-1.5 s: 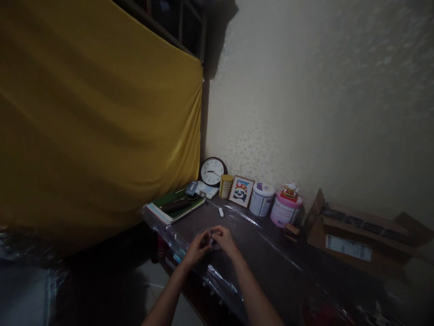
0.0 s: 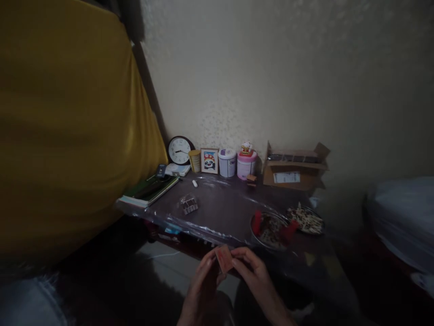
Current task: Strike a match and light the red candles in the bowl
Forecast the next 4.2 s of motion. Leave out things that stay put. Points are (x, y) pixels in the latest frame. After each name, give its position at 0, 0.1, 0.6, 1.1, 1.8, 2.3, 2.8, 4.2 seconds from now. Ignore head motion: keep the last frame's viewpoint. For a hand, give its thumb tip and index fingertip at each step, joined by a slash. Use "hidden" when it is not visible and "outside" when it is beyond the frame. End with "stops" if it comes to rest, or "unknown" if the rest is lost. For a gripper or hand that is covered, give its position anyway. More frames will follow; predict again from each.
small brown matchbox: (224, 259) (233, 270) (272, 296) (294, 292) (297, 307) (303, 318) (296, 319) outside
left hand: (211, 259)/(219, 250) (223, 271)/(228, 259) (261, 294)/(265, 275) (295, 297)/(290, 277) (284, 302)/(285, 284) (297, 311)/(293, 291) (282, 307)/(288, 298) (277, 317)/(288, 315)
right hand: (232, 259)/(229, 257) (242, 271)/(238, 268) (289, 305)/(280, 295) (308, 316)/(302, 301) outside/(309, 308) outside/(306, 294) (314, 314)/(300, 299) (295, 319)/(293, 324)

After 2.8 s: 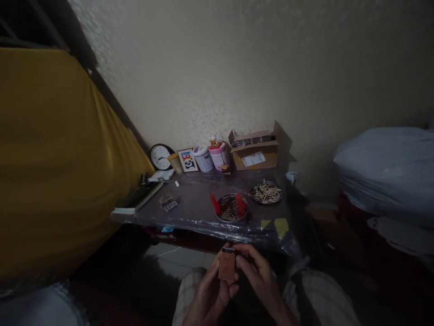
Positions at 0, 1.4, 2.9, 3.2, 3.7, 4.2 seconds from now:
small brown matchbox: (227, 265) (225, 281) (221, 255) (214, 256) (209, 257) (209, 253)
left hand: (220, 260)/(227, 253) (221, 269)/(230, 266) (214, 252)/(215, 238) (207, 252)/(209, 239) (202, 252)/(207, 239) (199, 263)/(205, 244)
right hand: (238, 258)/(233, 251) (236, 268)/(233, 272) (231, 267)/(229, 271) (225, 264)/(224, 269) (222, 269)/(219, 274) (223, 260)/(224, 263)

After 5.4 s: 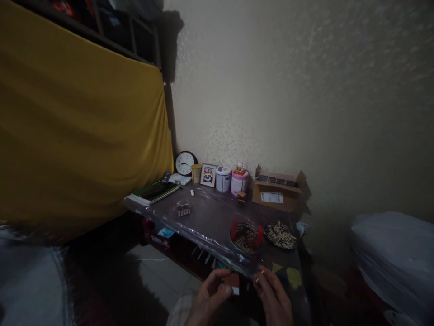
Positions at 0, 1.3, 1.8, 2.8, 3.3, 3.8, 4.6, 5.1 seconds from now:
wooden matchstick: (258, 276) (244, 281) (248, 278) (265, 261) (273, 255) (272, 252) (271, 247) (271, 241)
left hand: (229, 288)/(231, 274) (234, 286)/(234, 276) (233, 284)/(233, 276) (229, 277)/(231, 271) (226, 277)/(227, 274) (223, 280)/(224, 276) stops
right hand: (259, 277)/(259, 270) (251, 290)/(245, 284) (256, 290)/(250, 288) (274, 268)/(270, 268) (281, 262)/(275, 262) (278, 257)/(275, 257) (278, 253)/(275, 252) (277, 247)/(276, 248)

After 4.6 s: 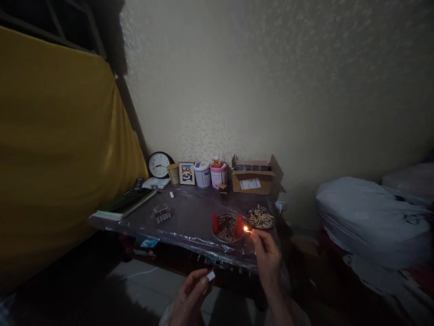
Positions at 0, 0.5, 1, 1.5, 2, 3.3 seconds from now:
wooden matchstick: (249, 231) (248, 226) (248, 219) (245, 216) stops
right hand: (254, 235)/(253, 235) (254, 230)/(253, 230) (253, 223)/(252, 223) (251, 219)/(250, 219) stops

